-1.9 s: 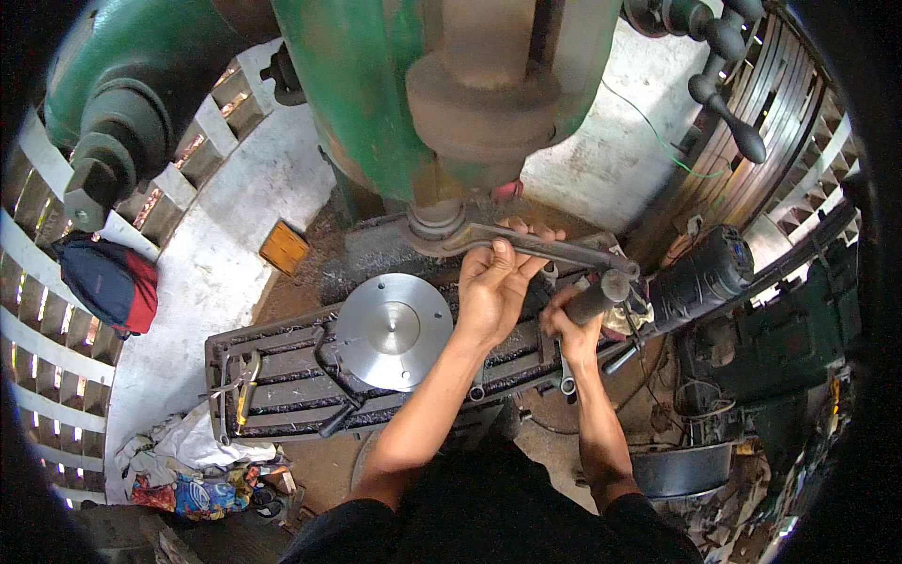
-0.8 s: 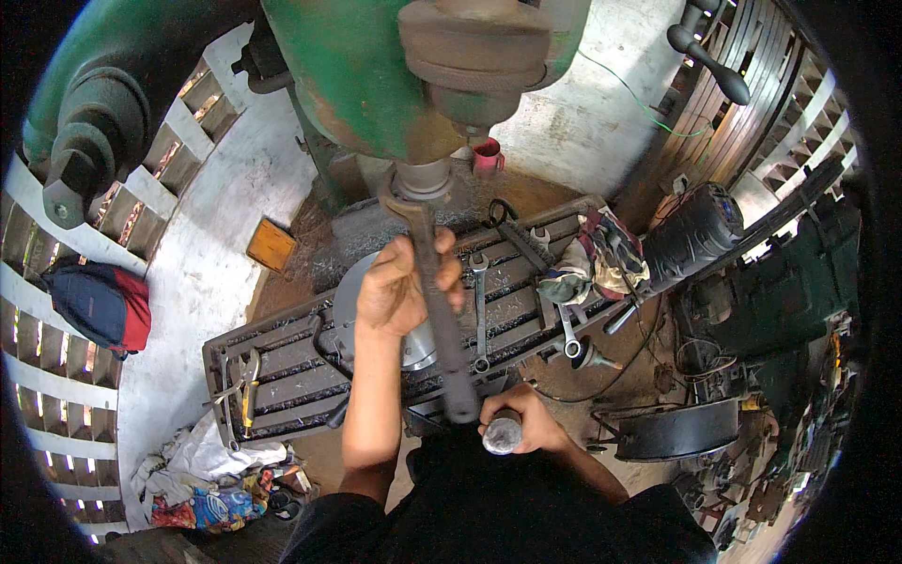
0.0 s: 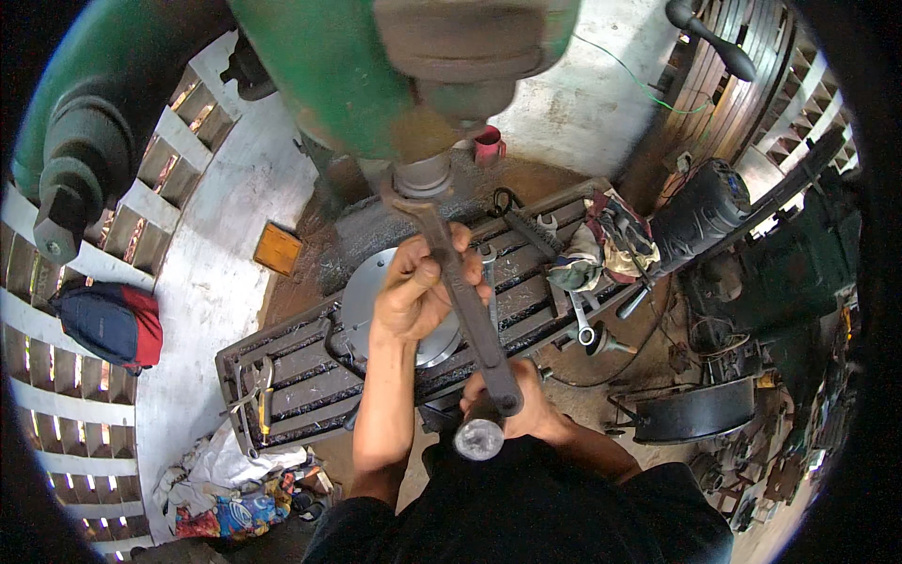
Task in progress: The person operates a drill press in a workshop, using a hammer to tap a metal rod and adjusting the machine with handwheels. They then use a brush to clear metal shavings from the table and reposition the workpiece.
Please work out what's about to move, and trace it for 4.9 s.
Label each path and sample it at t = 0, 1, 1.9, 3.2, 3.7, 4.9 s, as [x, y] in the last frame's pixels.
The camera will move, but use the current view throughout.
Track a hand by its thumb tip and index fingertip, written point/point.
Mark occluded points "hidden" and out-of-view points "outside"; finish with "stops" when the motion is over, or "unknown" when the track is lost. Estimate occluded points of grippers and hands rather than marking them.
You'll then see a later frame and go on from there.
long dark hook spanner: [459, 289] [510, 249] [518, 221] [508, 160] [509, 209] [519, 227]
thick steel rod: [481, 430] [537, 383] [598, 302] [613, 244] [630, 303] [546, 441]
left hand: [419, 266]/[461, 244] [480, 236]/[499, 218] [504, 216]/[516, 202] [502, 164]/[502, 149] [493, 208]/[511, 188] [485, 213]/[512, 207]
right hand: [458, 429]/[468, 414] [522, 361]/[534, 353] [556, 296]/[566, 296] [548, 208]/[552, 207] [575, 315]/[584, 313] [507, 444]/[518, 426]

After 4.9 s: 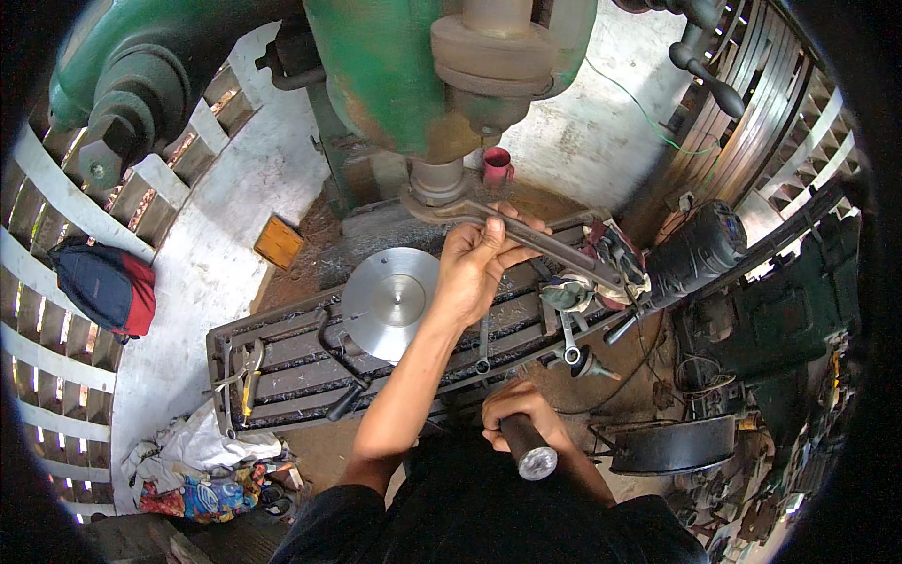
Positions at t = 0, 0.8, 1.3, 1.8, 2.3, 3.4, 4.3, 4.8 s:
long dark hook spanner: [521, 235] [500, 262] [513, 247] [521, 202] [518, 201] [501, 262] [447, 284] [383, 286]
thick steel rod: [527, 446] [461, 444] [505, 407] [586, 285] [587, 296] [554, 406] [516, 434] [497, 452]
left hand: [492, 219]/[516, 218] [468, 234]/[498, 230] [481, 225]/[508, 222] [503, 199]/[517, 191] [501, 197]/[515, 187] [465, 230]/[498, 232] [406, 213]/[449, 221] [379, 215]/[417, 222]
right hand: [489, 445]/[501, 429] [463, 443]/[466, 425] [506, 370]/[507, 352] [546, 272]/[555, 269] [545, 324]/[547, 319] [509, 415]/[525, 412] [499, 454]/[486, 429] [489, 457]/[479, 438]

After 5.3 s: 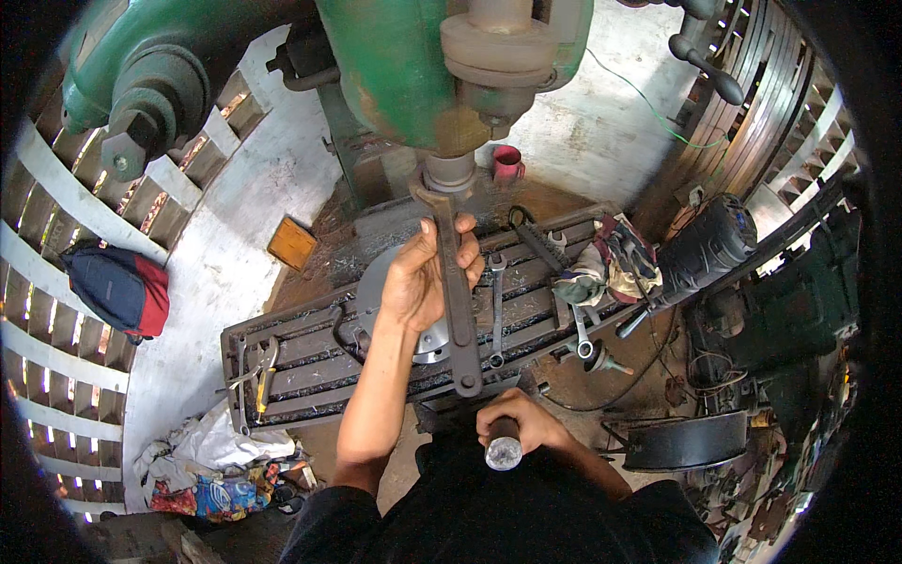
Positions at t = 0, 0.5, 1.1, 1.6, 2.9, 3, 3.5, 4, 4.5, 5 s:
long dark hook spanner: [454, 285] [461, 283] [488, 272] [516, 246] [530, 188] [527, 186] [353, 378] [282, 352] [281, 375] [281, 375]
thick steel rod: [503, 443] [414, 400] [463, 430] [511, 427] [601, 216] [618, 249] [612, 252] [597, 248] [602, 267] [602, 267]
left hand: [416, 216]/[465, 226] [423, 220]/[472, 222] [451, 217]/[496, 215] [471, 216]/[507, 211] [512, 178]/[522, 172] [515, 187]/[525, 177] [358, 387]/[354, 366] [299, 376]/[278, 349] [305, 385]/[294, 367] [442, 491]/[434, 480]
right hand: [485, 455]/[492, 432] [411, 416]/[417, 396] [476, 404]/[474, 373] [509, 397]/[518, 381] [569, 239]/[573, 238] [572, 275]/[576, 266] [610, 283]/[620, 272] [610, 272]/[616, 258] [606, 321]/[614, 301] [634, 318]/[635, 306]

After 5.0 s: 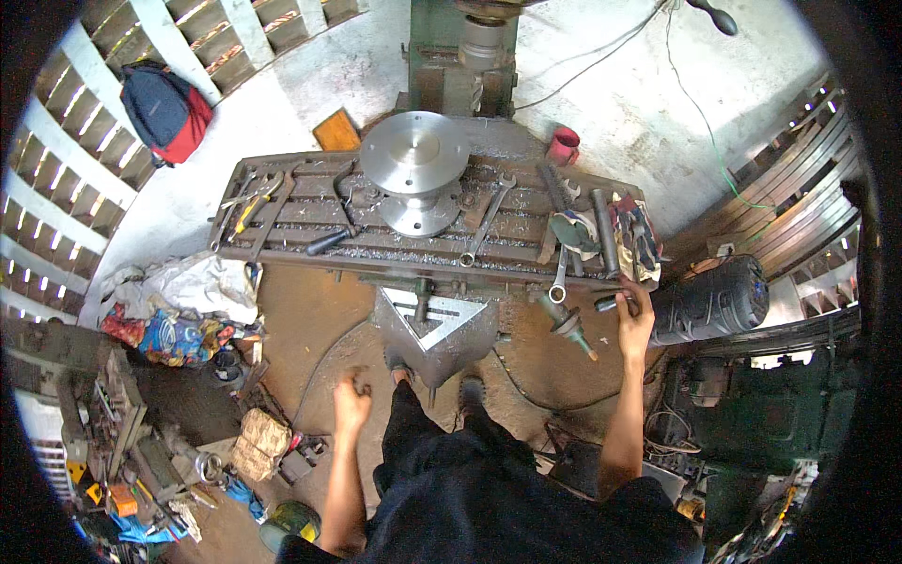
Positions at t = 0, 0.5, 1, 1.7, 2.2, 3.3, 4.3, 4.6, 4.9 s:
left hand: [363, 387]/[361, 372] [415, 426]/[417, 415] [384, 489]/[388, 486] [382, 488]/[388, 483] [393, 480]/[398, 475] [558, 361]/[558, 358] [616, 270]/[614, 255] [623, 262]/[616, 249] [629, 269]/[623, 258]
right hand: [619, 297]/[625, 286] [783, 411]/[794, 397] unknown

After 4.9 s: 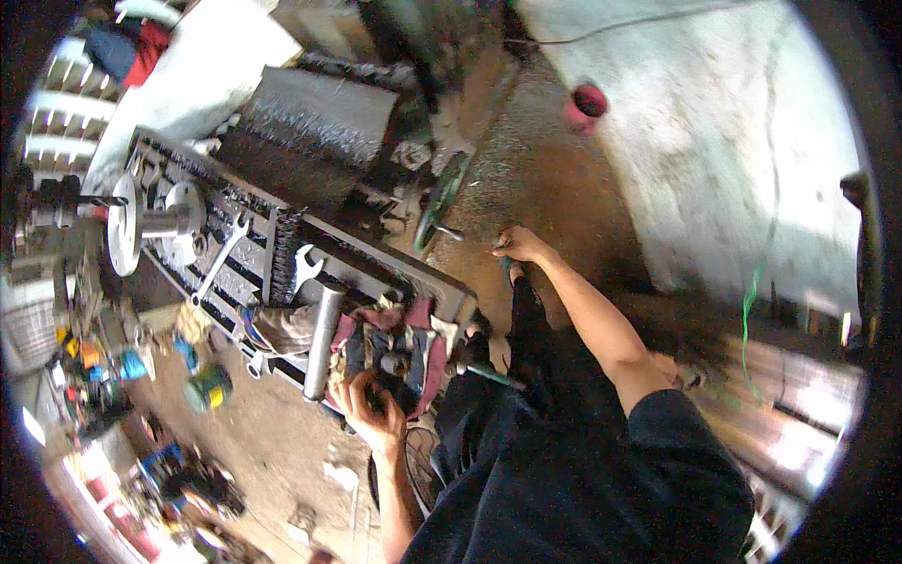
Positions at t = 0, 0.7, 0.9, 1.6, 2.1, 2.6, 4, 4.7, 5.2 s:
dirty grey-green work glove: [279, 329] [279, 329] [279, 329] [279, 329] [279, 329] [279, 329] [293, 130] [503, 172] [473, 194]
green handwheel: [441, 202] [456, 212] [437, 199] [425, 187] [469, 210] [438, 196] [438, 196] [438, 196] [450, 208]
left hand: [378, 391]/[372, 376] [405, 403]/[388, 386] [402, 403]/[388, 391] [405, 424]/[394, 424] [406, 413]/[394, 401] [398, 387]/[380, 373] [385, 378]/[369, 369] [385, 415]/[367, 415] [381, 430]/[375, 440]
right hand: [497, 259]/[500, 243] [459, 271]/[463, 274] [462, 256]/[470, 255] [468, 206]/[470, 158] [483, 206]/[484, 192] [442, 137]/[437, 131] [307, 46]/[297, 31] [498, 145]/[491, 152] [468, 216]/[465, 203]

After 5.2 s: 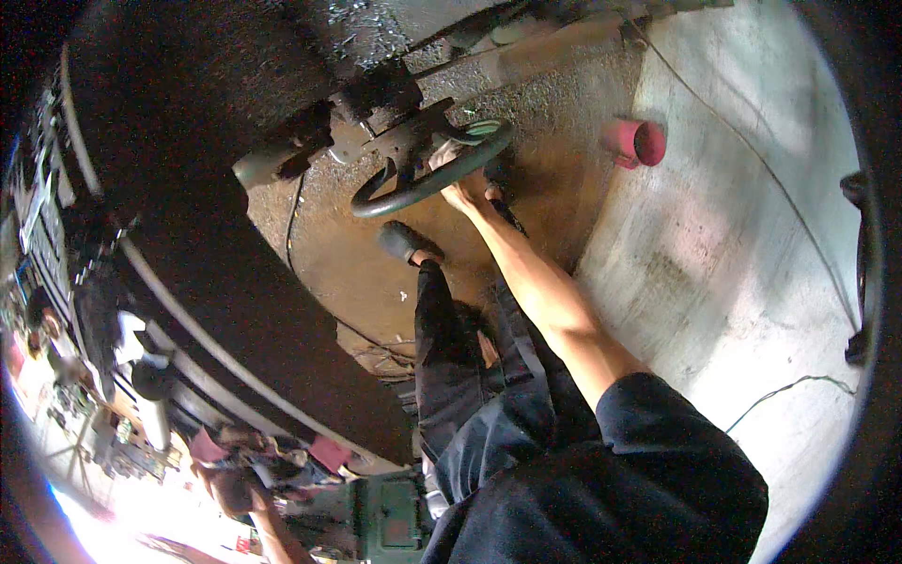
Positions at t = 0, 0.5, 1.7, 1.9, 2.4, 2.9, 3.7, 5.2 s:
dirty grey-green work glove: [465, 144] [462, 143] [411, 241] [541, 183] [508, 190] [504, 167] [511, 142] [452, 218]
green handwheel: [431, 169] [433, 172] [441, 162] [457, 165] [457, 164] [456, 171] hidden [441, 151]
left hand: [240, 467]/[231, 463] [233, 447]/[223, 448] [259, 456]/[254, 461] [290, 459]/[275, 468] [299, 447]/[282, 445] [292, 453]/[280, 455] [302, 436]/[277, 433] [270, 459]/[252, 455]
right hand: [442, 167]/[449, 149] [423, 171]/[432, 177] [393, 233]/[400, 235] [527, 163]/[530, 148] [496, 151]/[511, 133] [492, 160]/[511, 148] [493, 133]/[501, 138] [466, 178]/[471, 174]

